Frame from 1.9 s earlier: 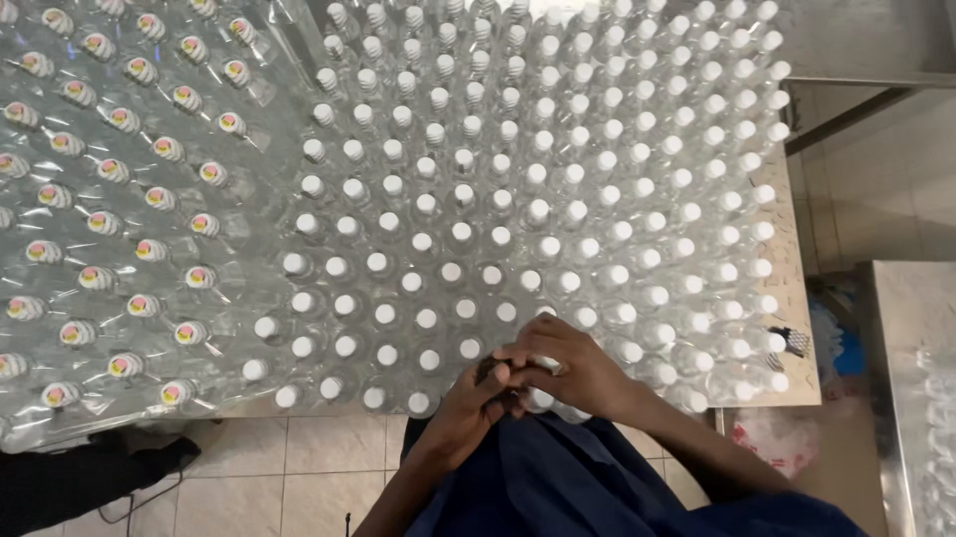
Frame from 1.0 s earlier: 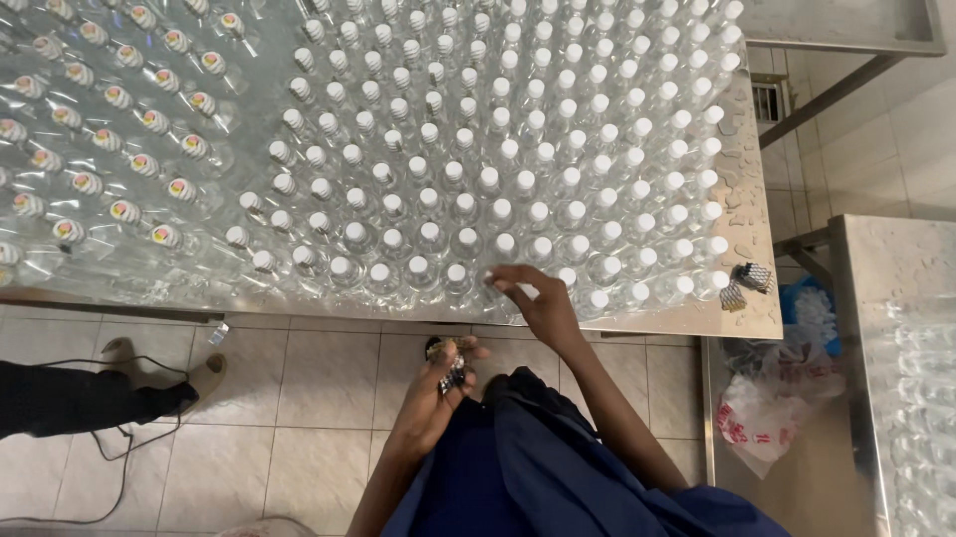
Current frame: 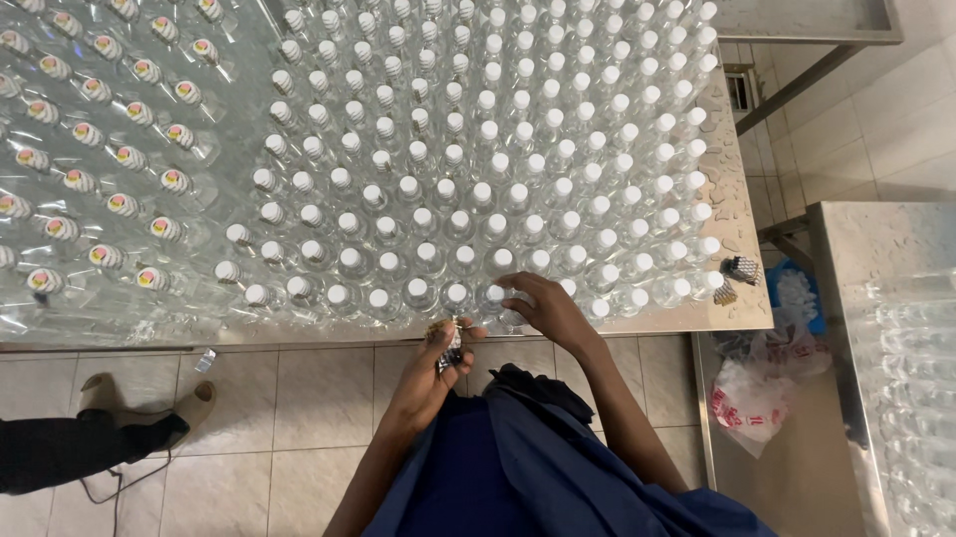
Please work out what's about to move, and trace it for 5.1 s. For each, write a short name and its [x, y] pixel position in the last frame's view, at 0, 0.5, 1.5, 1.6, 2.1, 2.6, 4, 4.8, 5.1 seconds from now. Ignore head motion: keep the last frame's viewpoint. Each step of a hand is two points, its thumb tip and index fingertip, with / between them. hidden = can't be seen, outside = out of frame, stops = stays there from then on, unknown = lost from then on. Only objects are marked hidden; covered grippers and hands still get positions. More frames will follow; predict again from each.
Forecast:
bundle of patterned cap seals: [450, 351] [455, 345] [460, 337] [457, 337] [456, 335] [456, 333] [428, 317] [459, 289] [468, 284]
clear plastic cap seal: hidden hidden [503, 253] [498, 240] [500, 252] [496, 256] [451, 201] stops
clear plastic cap seal: hidden hidden hidden hidden hidden hidden [492, 215] [451, 210] [451, 210]
left hand: [451, 326]/[471, 321] [455, 320]/[477, 316] [465, 317]/[484, 316] [462, 315]/[483, 313] [458, 312]/[481, 310] [457, 308]/[481, 305] [421, 286]/[460, 294] [443, 264]/[487, 269] [442, 249]/[501, 259]
right hand: [502, 306]/[497, 287] [496, 312]/[489, 282] [501, 262]/[499, 252] [498, 243]/[494, 229] [505, 273]/[504, 260] [501, 275]/[503, 254] [495, 215]/[484, 205] [473, 271]/[468, 245] [472, 294]/[459, 262]

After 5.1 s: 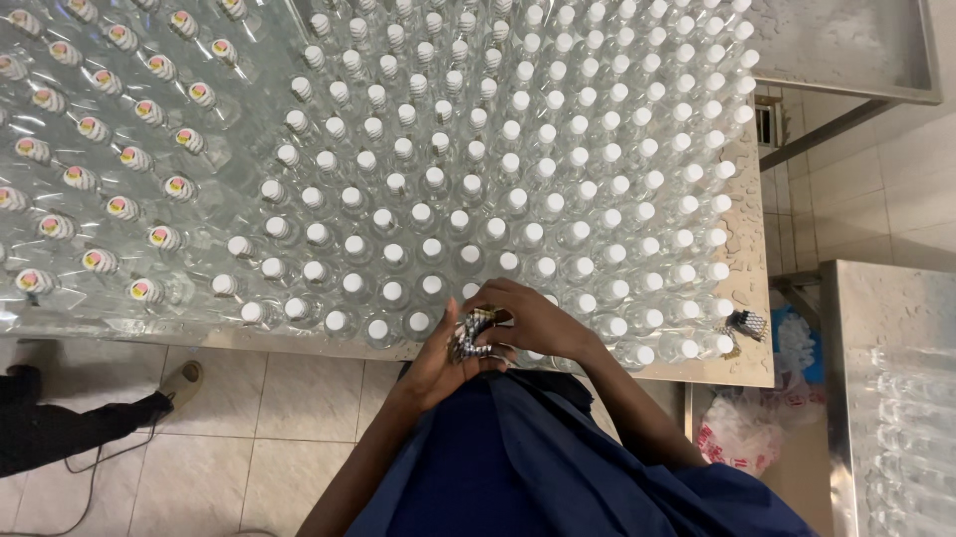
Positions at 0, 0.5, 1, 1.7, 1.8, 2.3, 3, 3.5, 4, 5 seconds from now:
bundle of patterned cap seals: [474, 334] [475, 338] [465, 339] [440, 322] [449, 314] [449, 325] [438, 325] [428, 327] [425, 348] [439, 330]
clear plastic cap seal: hidden hidden [486, 294] [480, 266] [471, 278] [485, 253] [494, 228] stops
left hand: [451, 297]/[511, 309] [472, 313]/[500, 321] [461, 314]/[491, 318] [429, 294]/[464, 290] [436, 287]/[479, 292] [445, 297]/[473, 310] [430, 296]/[466, 295] [422, 299]/[460, 298] [423, 318]/[458, 323] [435, 300]/[470, 299]
right hand: [477, 346]/[467, 310] [480, 324]/[474, 289] [486, 301]/[477, 278] [490, 247]/[481, 230] [472, 279]/[462, 265] [485, 250]/[476, 241] [505, 227]/[491, 215] [497, 240]/[488, 217] [429, 328]/[416, 296] [518, 187]/[504, 181]

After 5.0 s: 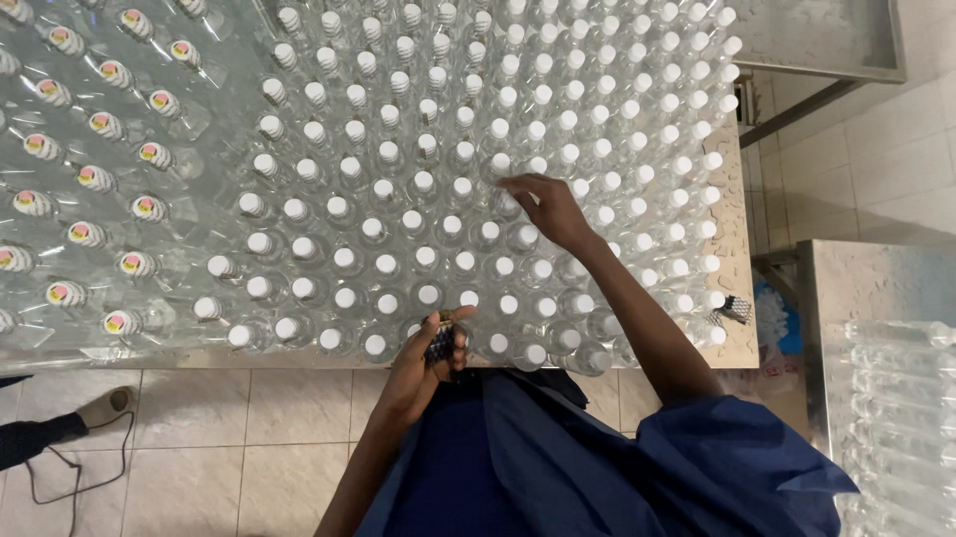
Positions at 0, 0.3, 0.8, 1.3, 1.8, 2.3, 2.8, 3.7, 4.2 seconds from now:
bundle of patterned cap seals: [439, 343] [443, 334] [450, 326] [461, 325] [458, 327] [452, 319] [437, 325] stops
clear plastic cap seal: hidden hidden hidden hidden hidden [473, 261] [496, 163] stops
left hand: [434, 314]/[468, 308] [436, 306]/[470, 301] [442, 299]/[476, 295] [450, 297]/[489, 304] [450, 298]/[482, 300] [438, 293]/[477, 294] [424, 297]/[466, 295] stops
right hand: [513, 190]/[497, 184] [516, 206]/[515, 200] [506, 220]/[502, 197] [470, 297]/[458, 281] [467, 301]/[453, 279] [474, 269]/[458, 251] [500, 155]/[486, 142] [508, 152]/[496, 143] [504, 174]/[494, 151]

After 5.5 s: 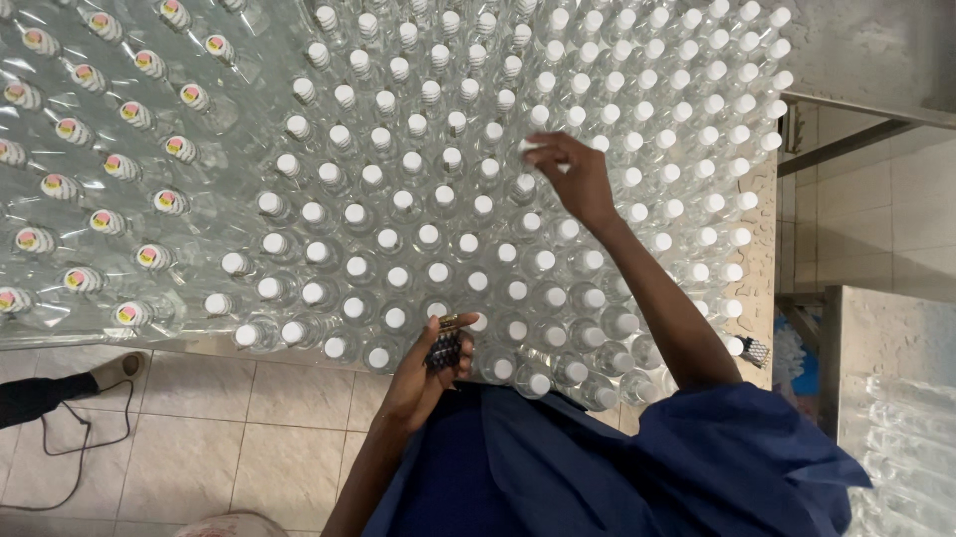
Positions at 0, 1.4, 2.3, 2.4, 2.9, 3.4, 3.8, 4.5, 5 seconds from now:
bundle of patterned cap seals: [444, 348] [455, 346] [462, 340] [461, 336] [443, 330] [439, 331] [434, 333] [463, 334] [461, 345]
clear plastic cap seal: hidden hidden hidden [474, 303] [539, 96] [542, 110] [540, 111] hidden hidden
left hand: [432, 318]/[475, 316] [441, 312]/[487, 315] [455, 311]/[488, 310] [454, 310]/[486, 307] [432, 305]/[473, 305] [428, 305]/[466, 305] [423, 309]/[462, 307] [448, 306]/[493, 311] [453, 306]/[492, 303]
right hand: [530, 159]/[524, 136] [460, 329]/[448, 292] [472, 316]/[460, 288] [475, 308]/[464, 293] [544, 87]/[538, 74] [546, 110]/[553, 99] [543, 122]/[536, 90] [466, 321]/[446, 285] [469, 317]/[448, 282]

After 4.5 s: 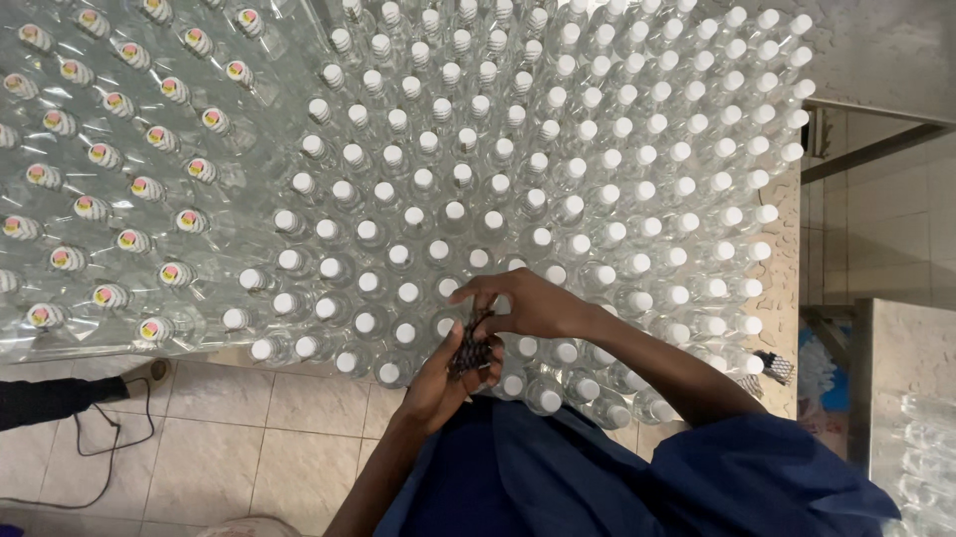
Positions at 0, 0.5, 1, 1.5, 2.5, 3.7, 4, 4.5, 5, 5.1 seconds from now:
bundle of patterned cap seals: [472, 352] [469, 364] [469, 355] [446, 348] [446, 364] [249, 486] [231, 503] [326, 496] [379, 483] [388, 474]
clear plastic cap seal: hidden hidden [479, 312] [563, 77] [559, 97] hidden hidden hidden hidden hidden
left hand: [457, 324]/[502, 329] [461, 326]/[501, 321] [460, 329]/[499, 325] [432, 327]/[476, 326] [430, 343]/[474, 338] [219, 474]/[282, 446] [199, 489]/[264, 459] [315, 474]/[362, 469] [379, 458]/[419, 457] [389, 448]/[425, 454]
right hand: [474, 341]/[454, 304] [477, 337]/[456, 302] [485, 316]/[470, 296] [568, 73]/[563, 60] [558, 104]/[566, 100] [396, 444]/[385, 406] [370, 432]/[359, 400] [322, 494]/[325, 463] [378, 486]/[378, 452] [393, 470]/[388, 438]

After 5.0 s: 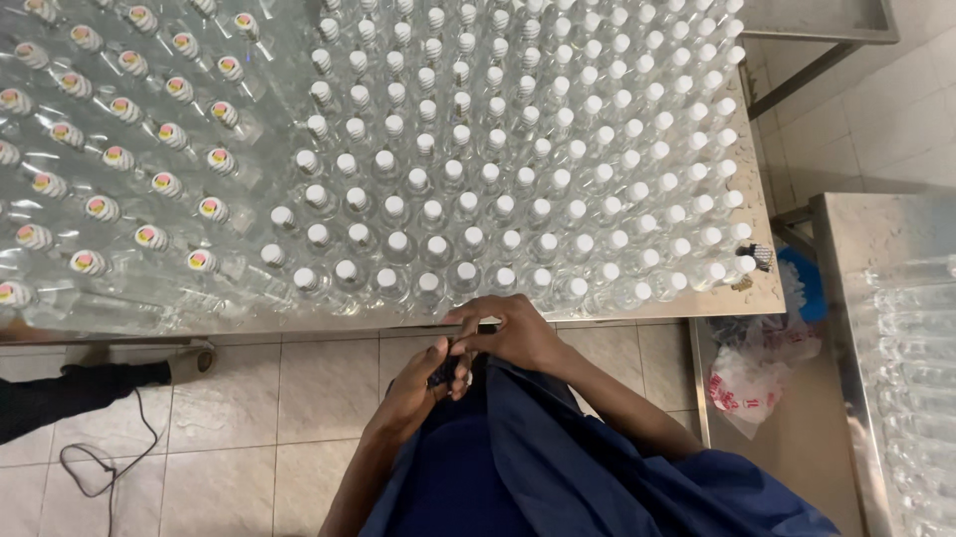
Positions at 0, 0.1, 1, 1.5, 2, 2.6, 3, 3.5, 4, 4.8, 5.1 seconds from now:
bundle of patterned cap seals: [445, 367] [455, 349] [462, 275] [471, 257] [474, 252] [488, 231] [480, 218] [501, 186] [482, 183] [453, 196] [455, 195]
clear plastic cap seal: hidden [465, 305] outside outside outside outside hidden hidden hidden hidden hidden
clear plastic cap seal: hidden hidden hidden hidden hidden hidden hidden hidden [495, 73] outside outside
left hand: [444, 336]/[474, 345] [454, 318]/[482, 333] [445, 253]/[478, 249] [456, 234]/[485, 234] [457, 231]/[487, 229] [469, 208]/[501, 208] [461, 195]/[493, 197] [486, 155]/[517, 166] [466, 156]/[500, 166] [433, 174]/[469, 177] [435, 173]/[471, 176]
right hand: [452, 350]/[447, 318] [465, 330]/[456, 300] outside outside outside [535, 11]/outside [523, 18]/[511, 4] [505, 153]/[489, 135] [503, 76]/[493, 70] outside outside

